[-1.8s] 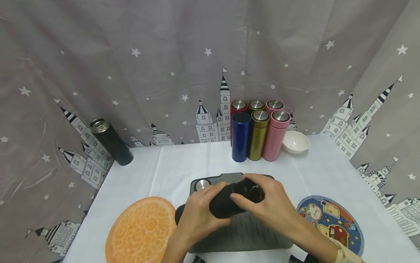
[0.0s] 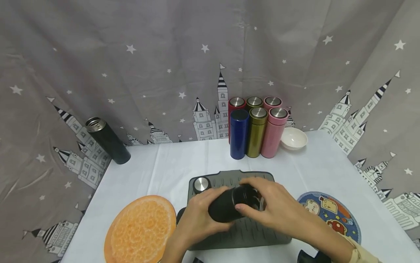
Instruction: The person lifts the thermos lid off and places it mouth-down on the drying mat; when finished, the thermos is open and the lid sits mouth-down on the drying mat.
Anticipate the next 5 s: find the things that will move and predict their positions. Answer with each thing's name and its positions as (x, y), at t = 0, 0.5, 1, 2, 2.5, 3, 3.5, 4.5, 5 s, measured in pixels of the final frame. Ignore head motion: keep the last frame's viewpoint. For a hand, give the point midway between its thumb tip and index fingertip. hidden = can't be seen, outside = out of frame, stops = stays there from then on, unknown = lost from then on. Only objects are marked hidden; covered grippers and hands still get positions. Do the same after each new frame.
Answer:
black thermos body: (215, 210) (215, 209) (216, 210) (216, 212) (213, 211) (213, 212) (212, 212) (194, 206) (176, 195)
black thermos lid: (247, 197) (246, 199) (251, 197) (248, 200) (244, 204) (245, 200) (248, 200) (243, 200) (233, 204)
left hand: (224, 205) (224, 206) (227, 208) (226, 210) (223, 208) (223, 209) (223, 209) (197, 204) (177, 194)
right hand: (229, 194) (231, 194) (229, 194) (228, 191) (227, 205) (227, 193) (228, 197) (228, 201) (220, 204)

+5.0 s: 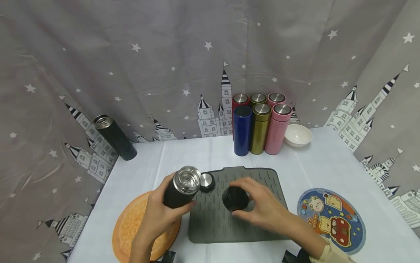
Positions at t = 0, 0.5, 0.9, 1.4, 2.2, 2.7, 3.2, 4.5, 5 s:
black thermos body: (180, 190) (164, 190) (144, 179) (128, 174) (113, 157) (105, 155) stops
black thermos lid: (235, 199) (222, 205) (214, 206) (209, 208) stops
left hand: (181, 188) (163, 182) (142, 172) (125, 167) (107, 152) (98, 150) (96, 147) (99, 156) (104, 164)
right hand: (223, 199) (209, 204) (201, 205) (197, 207) (195, 209) (212, 211) (219, 208) (231, 204) (239, 204)

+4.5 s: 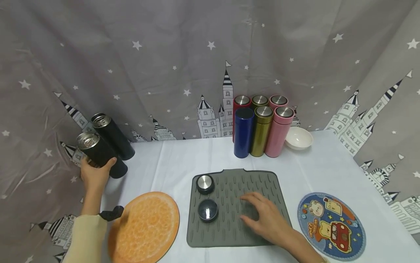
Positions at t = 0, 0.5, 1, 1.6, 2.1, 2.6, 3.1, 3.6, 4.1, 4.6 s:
blue thermos lid: (244, 115) (244, 115) (244, 115) (244, 115) (244, 115) (244, 115) (244, 115) (244, 116) (243, 120) (245, 126)
left hand: (95, 156) (100, 164) (131, 151) (170, 140) (194, 137) (214, 133) (228, 130) (234, 128) (236, 131) (238, 133)
right hand: (231, 207) (239, 207) (253, 215) (260, 226) stops

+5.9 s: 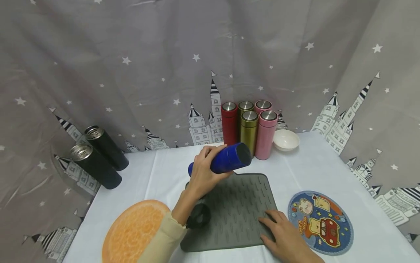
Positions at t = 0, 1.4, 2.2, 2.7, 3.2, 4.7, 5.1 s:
blue thermos body: (215, 162) (209, 192) (208, 198) (207, 196) (204, 202) (211, 205) (214, 210)
blue thermos lid: (240, 155) (247, 193) (248, 197) (245, 192) (247, 199) (245, 196) (241, 200)
left hand: (221, 158) (222, 193) (221, 199) (218, 196) (217, 205) (220, 205) (219, 207)
right hand: (251, 227) (233, 186) (235, 194) (233, 188) (233, 197) (232, 194) (228, 204)

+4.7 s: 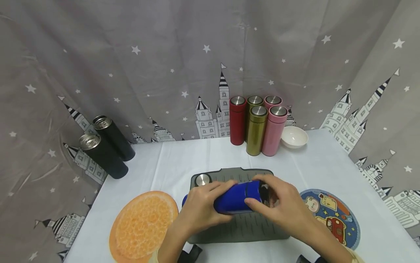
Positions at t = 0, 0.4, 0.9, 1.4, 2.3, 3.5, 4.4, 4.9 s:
blue thermos body: (218, 200) (221, 205) (217, 198) (215, 197) (218, 197) (206, 191) (180, 187) (179, 188)
blue thermos lid: (255, 193) (250, 197) (251, 190) (251, 191) (254, 188) (244, 186) (231, 180) (225, 178)
left hand: (228, 200) (226, 202) (225, 197) (223, 195) (225, 196) (204, 191) (178, 187) (177, 187)
right hand: (240, 190) (236, 200) (245, 185) (238, 188) (241, 182) (231, 186) (220, 180) (214, 179)

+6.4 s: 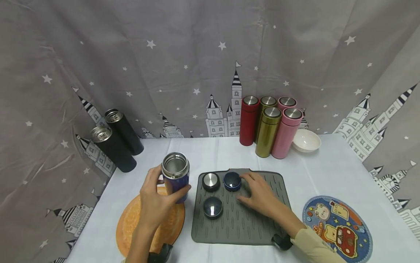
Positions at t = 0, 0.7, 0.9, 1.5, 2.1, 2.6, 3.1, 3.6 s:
blue thermos body: (176, 179) (155, 152) (149, 144) (146, 135) stops
left hand: (172, 175) (149, 149) (143, 142) (139, 131) (138, 129) (136, 131) (135, 131) (136, 137)
right hand: (230, 187) (259, 218) (263, 224) (265, 228) stops

